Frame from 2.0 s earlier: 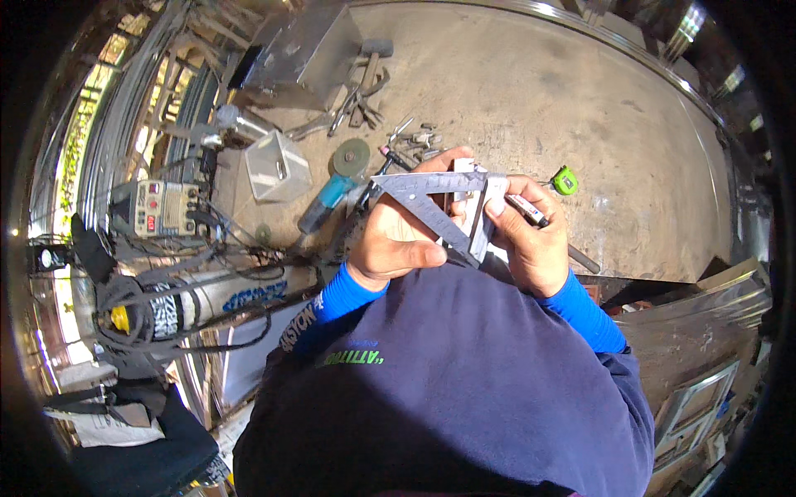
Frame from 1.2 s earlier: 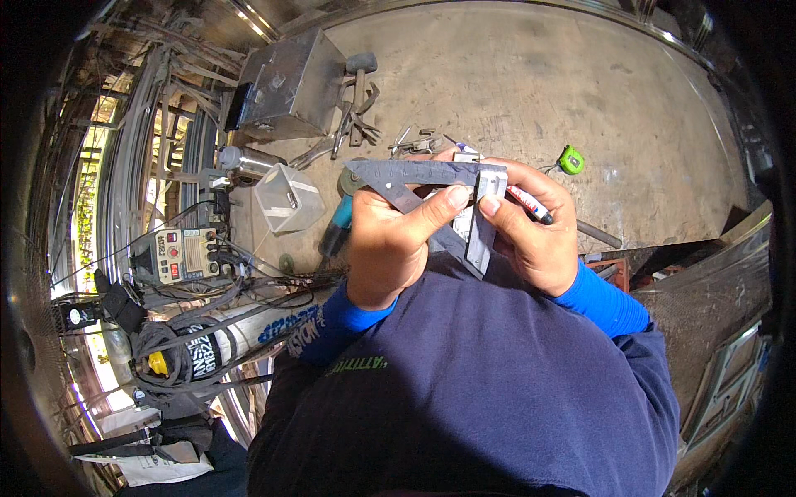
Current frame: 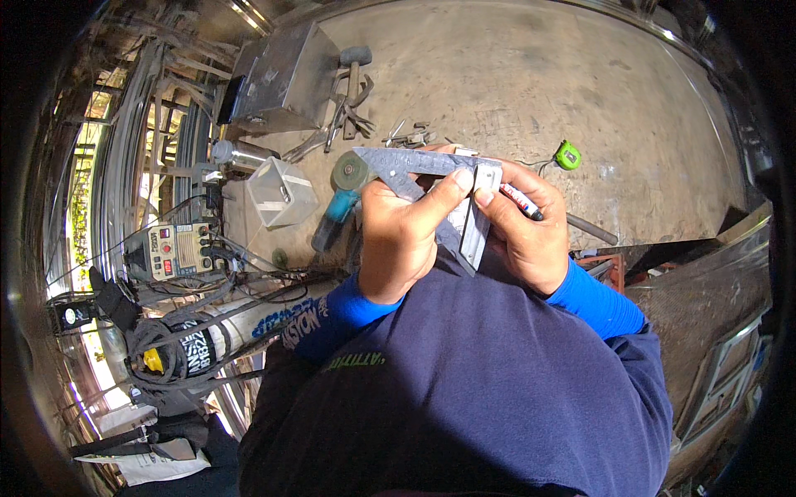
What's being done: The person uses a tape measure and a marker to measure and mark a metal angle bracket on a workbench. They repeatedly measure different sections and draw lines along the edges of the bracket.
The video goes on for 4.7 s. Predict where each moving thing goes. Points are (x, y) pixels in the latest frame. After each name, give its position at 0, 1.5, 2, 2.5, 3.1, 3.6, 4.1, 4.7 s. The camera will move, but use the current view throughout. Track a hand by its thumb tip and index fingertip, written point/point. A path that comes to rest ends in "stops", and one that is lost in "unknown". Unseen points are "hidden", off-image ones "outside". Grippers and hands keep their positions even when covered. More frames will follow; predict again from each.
metal triangle square: (438, 189) (443, 189) (456, 171) (543, 172) (533, 162) (509, 164) (476, 155) (466, 156)
white marker pen: (520, 201) (564, 179) (502, 176) (566, 192) (559, 180) (552, 178) (538, 168) (533, 172)
small metal angle bracket: (463, 180) (470, 165) (474, 154) (487, 183) (474, 183) hidden hidden hidden
small metal angle bracket: hidden hidden hidden hidden hidden (485, 141) (501, 149) (492, 149)
left hand: (462, 178)/(459, 152) (465, 181)/(458, 162) (473, 169)/(472, 159) (488, 192)/(492, 177) (441, 153)/(439, 152) (477, 136)/(486, 128) (470, 162)/(498, 124) (484, 165)/(489, 136)
right hand: (476, 194)/(468, 168) (550, 171)/(542, 166) (486, 172)/(481, 179) (557, 178)/(552, 189) (549, 169)/(544, 177) (542, 167)/(530, 173) (519, 158)/(503, 156) (505, 165)/(497, 156)

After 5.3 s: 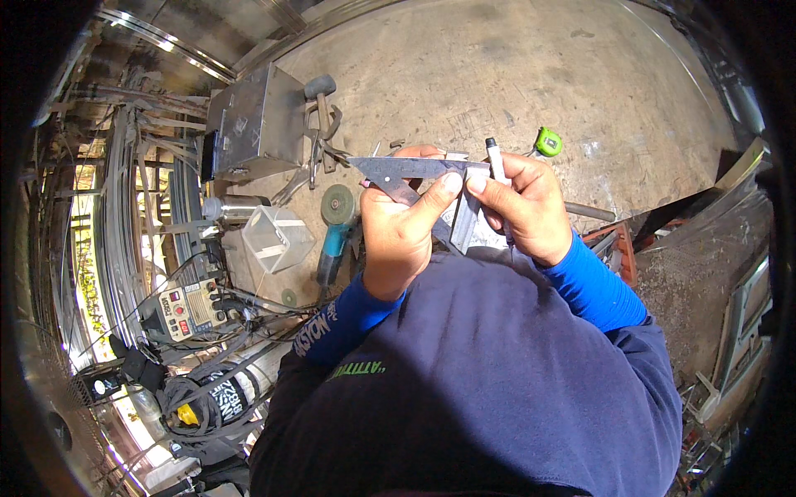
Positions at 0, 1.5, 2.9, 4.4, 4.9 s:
metal triangle square: (429, 186) (439, 173) (441, 175) (481, 183) (481, 173)
white marker pen: (500, 184) (504, 178) (543, 161) (513, 193) (514, 183)
small metal angle bracket: (455, 166) (467, 156) (470, 159) (477, 191) (454, 187)
left hand: (451, 179)/(439, 153) (462, 174)/(462, 158) (461, 175)/(465, 173) (478, 184)/(473, 184) (415, 162)/(400, 150)
right hand: (471, 183)/(461, 181) (478, 173)/(468, 176) (534, 160)/(531, 150) (492, 185)/(498, 198) (500, 174)/(501, 186)

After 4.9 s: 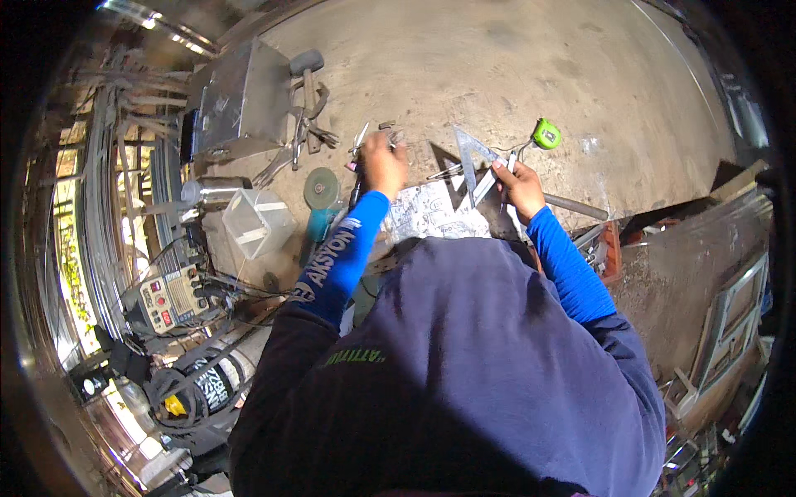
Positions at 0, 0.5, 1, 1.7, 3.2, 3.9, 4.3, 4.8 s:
metal triangle square: (475, 162) (484, 151) (449, 177) (442, 198) (448, 196) (451, 188) stops
white marker pen: (509, 174) (519, 165) (512, 170) (521, 190) (541, 182) (600, 184) (570, 176) (564, 174)
small metal angle bracket: hidden (377, 122) (471, 161) (463, 174) (472, 169) (475, 151) stops
left hand: (406, 144)/(391, 131) (387, 131)/(382, 116) (458, 173)/(468, 129) (472, 209)/(472, 151) (474, 194)/(476, 157) (470, 176)/(467, 150) (476, 182)/(465, 153) (478, 181)/(465, 152)
right hand: (495, 164)/(494, 177) (505, 156)/(502, 167) (486, 168)/(478, 170) (485, 187)/(481, 179) (496, 180)/(486, 161) (643, 174)/(589, 154) (570, 155)/(552, 156) (564, 153)/(545, 158)

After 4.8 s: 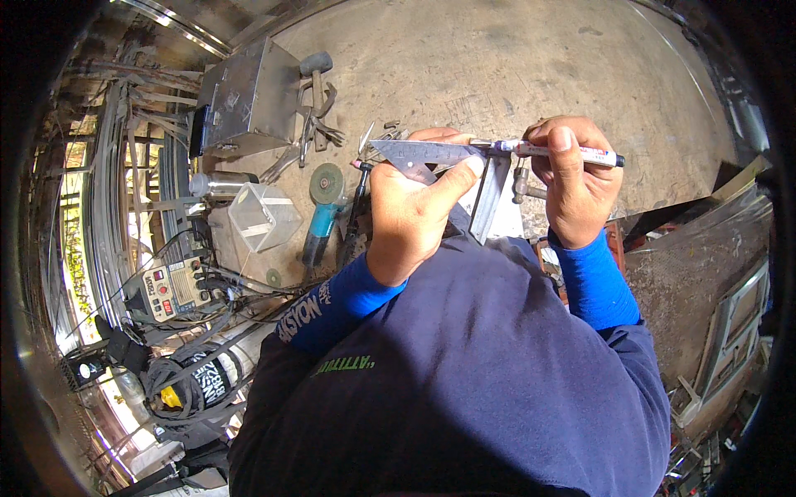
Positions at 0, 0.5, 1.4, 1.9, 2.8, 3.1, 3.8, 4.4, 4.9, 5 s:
metal triangle square: (448, 171) (452, 162) (559, 138) (503, 150) (449, 171) (453, 173) (456, 172) (450, 160) stops
white marker pen: (557, 152) (501, 160) (568, 178) (542, 165) (524, 159) (530, 159) (538, 160) (539, 172) (582, 147) (574, 144)
small metal angle bracket: (478, 144) (469, 143) (452, 171) hidden hidden hidden hidden hidden hidden hidden
small metal angle bracket: hidden hidden hidden (437, 145) (471, 162) (474, 167) (480, 168) (473, 142) (481, 135) (481, 136)
left hand: (474, 164)/(463, 137) (469, 155)/(464, 141) (393, 151)/(389, 145) (427, 135)/(423, 120) (463, 164)/(466, 132) (469, 160)/(474, 135) (471, 160)/(476, 141) (465, 147)/(468, 130) (471, 150)/(472, 134) (469, 154)/(472, 135)
right hand: (555, 130)/(539, 138) (484, 161)/(480, 172) (573, 146)/(570, 158) (528, 154)/(522, 164) (486, 158)/(479, 142) (489, 164)/(479, 148) (495, 163)/(488, 152) (541, 129)/(502, 132) (598, 124)/(571, 126) (580, 120)/(562, 125)

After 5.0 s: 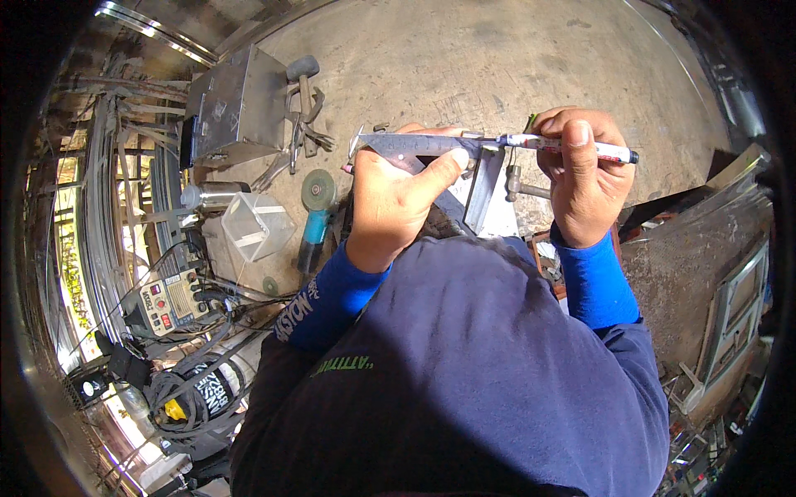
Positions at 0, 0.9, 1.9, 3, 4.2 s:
metal triangle square: (445, 164) (447, 167) (440, 159) (472, 165) (586, 305)
white marker pen: (567, 147) (556, 138) (493, 148) (505, 173) (568, 334)
small metal angle bracket: (471, 139) (474, 141) (452, 142) hidden hidden
left hand: (460, 159)/(462, 139) (463, 160)/(462, 141) (448, 152)/(446, 144) (373, 142)/(373, 137) (469, 97)/(467, 90)
right hand: (572, 122)/(554, 127) (561, 113)/(541, 122) (470, 152)/(467, 169) (493, 171)/(489, 180) (581, 320)/(573, 315)

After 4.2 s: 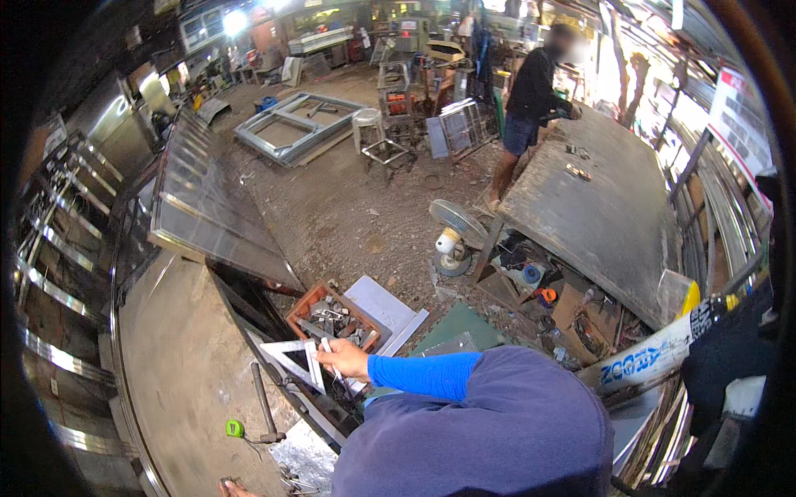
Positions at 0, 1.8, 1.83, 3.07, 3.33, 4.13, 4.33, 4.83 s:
metal triangle square: (298, 360) outside outside outside outside outside outside outside
white marker pen: (330, 355) (248, 474) (253, 483) outside outside (229, 491) (232, 492) (242, 489)
left hand: (226, 483)/(225, 483) outside outside outside outside outside outside outside
right hand: (311, 356)/(315, 363) (258, 487)/(264, 487) (264, 496)/(271, 495) outside outside (191, 467)/outside (199, 473)/(224, 496) (209, 474)/(236, 491)

